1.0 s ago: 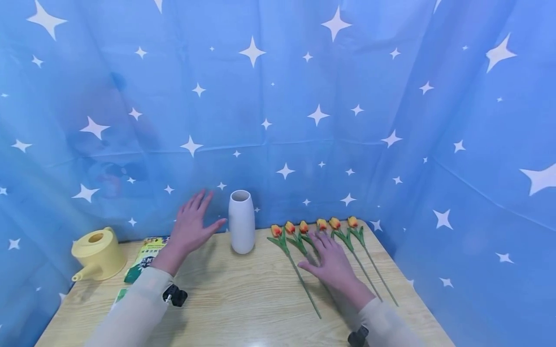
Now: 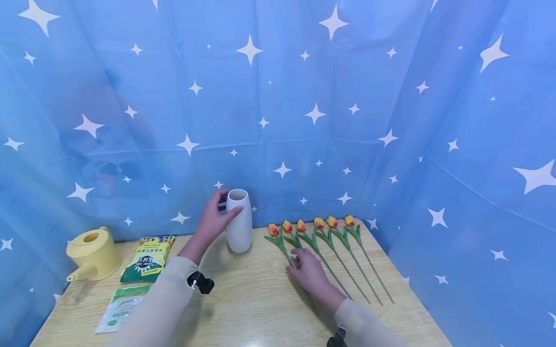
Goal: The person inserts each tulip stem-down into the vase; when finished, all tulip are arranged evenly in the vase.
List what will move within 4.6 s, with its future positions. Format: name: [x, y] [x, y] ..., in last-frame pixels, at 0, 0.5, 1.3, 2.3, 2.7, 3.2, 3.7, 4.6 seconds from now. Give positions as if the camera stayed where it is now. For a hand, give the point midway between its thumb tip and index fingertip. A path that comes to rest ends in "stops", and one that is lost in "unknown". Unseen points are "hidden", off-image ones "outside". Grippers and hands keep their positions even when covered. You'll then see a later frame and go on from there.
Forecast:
yellow-orange tulip: [287, 254] [285, 254] [284, 250] [297, 222] [301, 216] [314, 195] [320, 171] [274, 163]
right hand: [295, 260] [295, 262] [294, 258] [298, 232] [301, 222] [309, 196] [311, 174] [273, 170]

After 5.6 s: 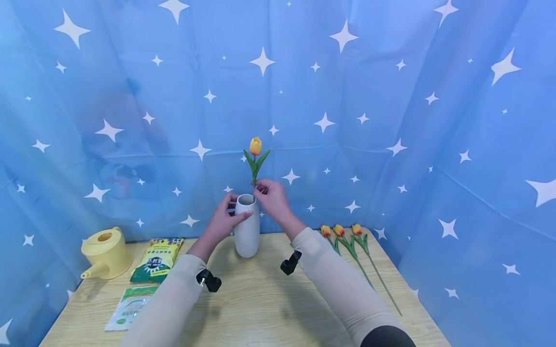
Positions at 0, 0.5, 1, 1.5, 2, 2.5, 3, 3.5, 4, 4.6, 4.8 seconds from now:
yellow-orange tulip: [255, 178] [245, 185] [245, 184] [241, 192] stops
right hand: [260, 188] [253, 196] [252, 197] [252, 195] [278, 208] [306, 238] [315, 255] [318, 263] [319, 265] [317, 257] [316, 253]

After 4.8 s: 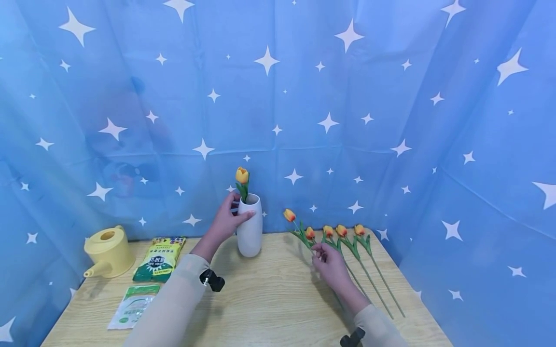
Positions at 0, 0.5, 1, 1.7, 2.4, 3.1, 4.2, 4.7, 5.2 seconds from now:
yellow-orange tulip: [311, 248] [305, 237] [300, 229] [314, 222] [323, 199] [321, 165] [262, 176] [257, 182] [253, 185]
right hand: [319, 254] [315, 246] [310, 237] [314, 230] [317, 204] [311, 170] [264, 187] [261, 188] [259, 188]

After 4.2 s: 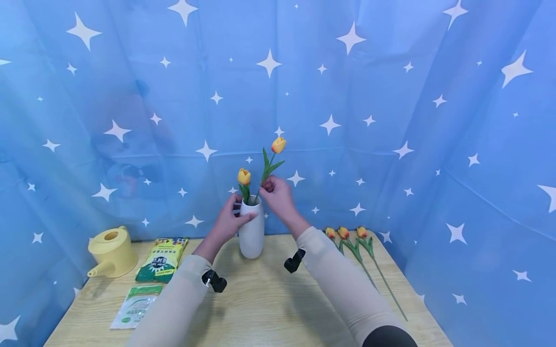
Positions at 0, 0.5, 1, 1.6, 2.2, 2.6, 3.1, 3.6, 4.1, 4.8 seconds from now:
yellow-orange tulip: [264, 177] [259, 184] [255, 186] [254, 190] [256, 191] stops
right hand: [266, 188] [263, 190] [261, 189] [259, 196] [259, 196] [263, 196] [280, 207] [313, 230] [331, 249] [337, 263]

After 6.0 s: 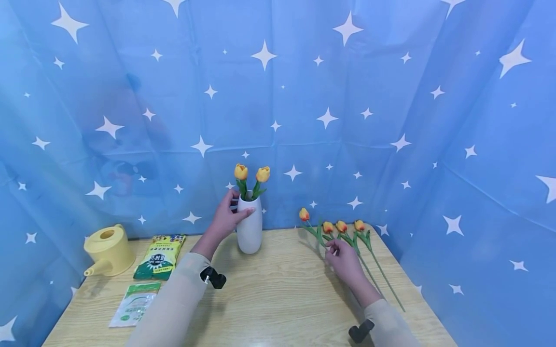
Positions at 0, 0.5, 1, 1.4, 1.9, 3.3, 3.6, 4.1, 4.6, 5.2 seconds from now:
yellow-orange tulip: [323, 244] [322, 229] [321, 223] [324, 221] [330, 213] [305, 178] [292, 176] [265, 174] [250, 174] [251, 181]
right hand: [333, 250] [331, 239] [329, 234] [326, 230] [324, 215] [295, 180] [280, 183] [264, 185] [256, 188] [255, 193]

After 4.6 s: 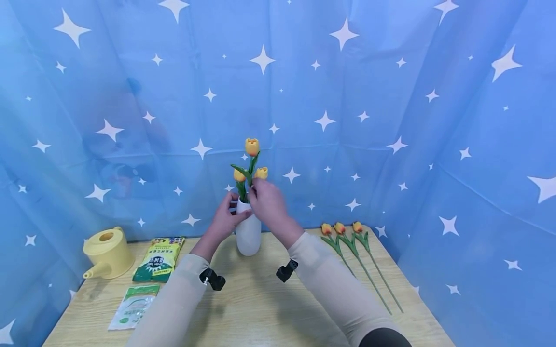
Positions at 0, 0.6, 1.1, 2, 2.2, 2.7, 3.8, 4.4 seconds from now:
yellow-orange tulip: [249, 176] [250, 183] [248, 177] [249, 177] [249, 179] [250, 183] [248, 191] [248, 191]
right hand: [255, 190] [254, 195] [254, 191] [257, 190] [257, 191] [256, 195] [294, 215] [339, 240]

